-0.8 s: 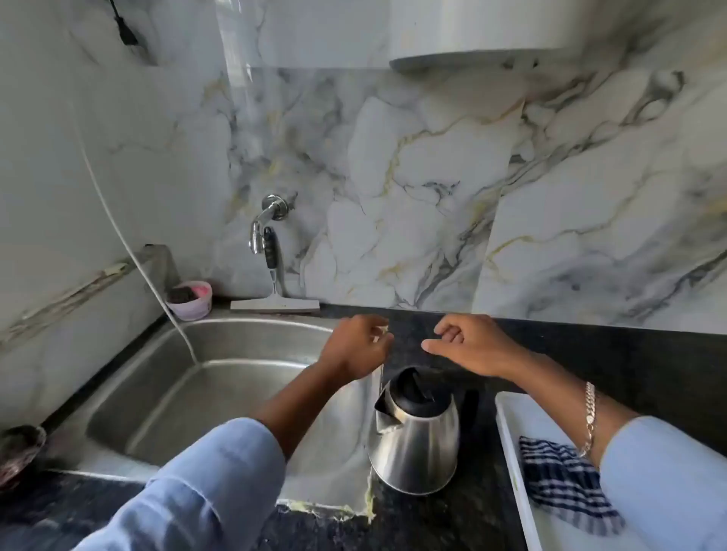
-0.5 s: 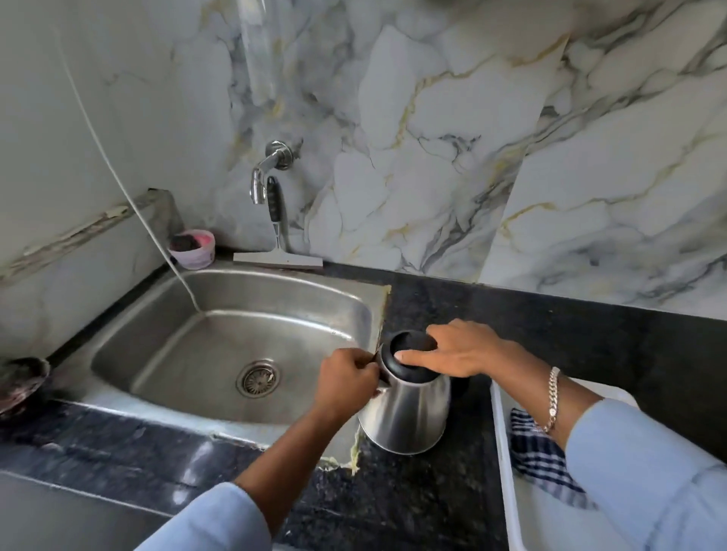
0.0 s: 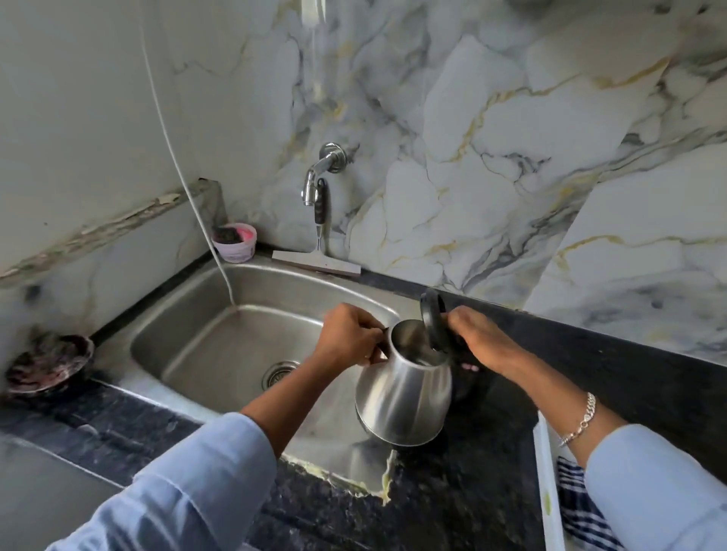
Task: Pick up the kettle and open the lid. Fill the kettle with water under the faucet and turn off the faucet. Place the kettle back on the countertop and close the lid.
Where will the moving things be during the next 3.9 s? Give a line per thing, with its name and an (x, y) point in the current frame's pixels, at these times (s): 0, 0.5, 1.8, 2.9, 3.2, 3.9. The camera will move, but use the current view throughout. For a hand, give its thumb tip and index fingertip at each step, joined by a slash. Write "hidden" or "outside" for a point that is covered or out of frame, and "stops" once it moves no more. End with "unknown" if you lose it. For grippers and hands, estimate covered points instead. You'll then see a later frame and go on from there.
steel electric kettle with black lid: (406, 384) (315, 259) (310, 243) (384, 347) (436, 391) (474, 426)
blue and white checked cloth: (582, 509) (582, 509) (582, 509) (582, 509) (582, 509) (576, 490)
left hand: (374, 340)/(389, 343) (281, 187)/(293, 180) (309, 187)/(308, 191) (380, 300)/(369, 311) (438, 347)/(413, 348) (473, 374)/(455, 373)
right hand: (441, 316)/(441, 331) (356, 205)/(360, 236) (350, 202)/(352, 229) (429, 283)/(451, 310) (488, 331)/(508, 355) (585, 514)/(602, 496)

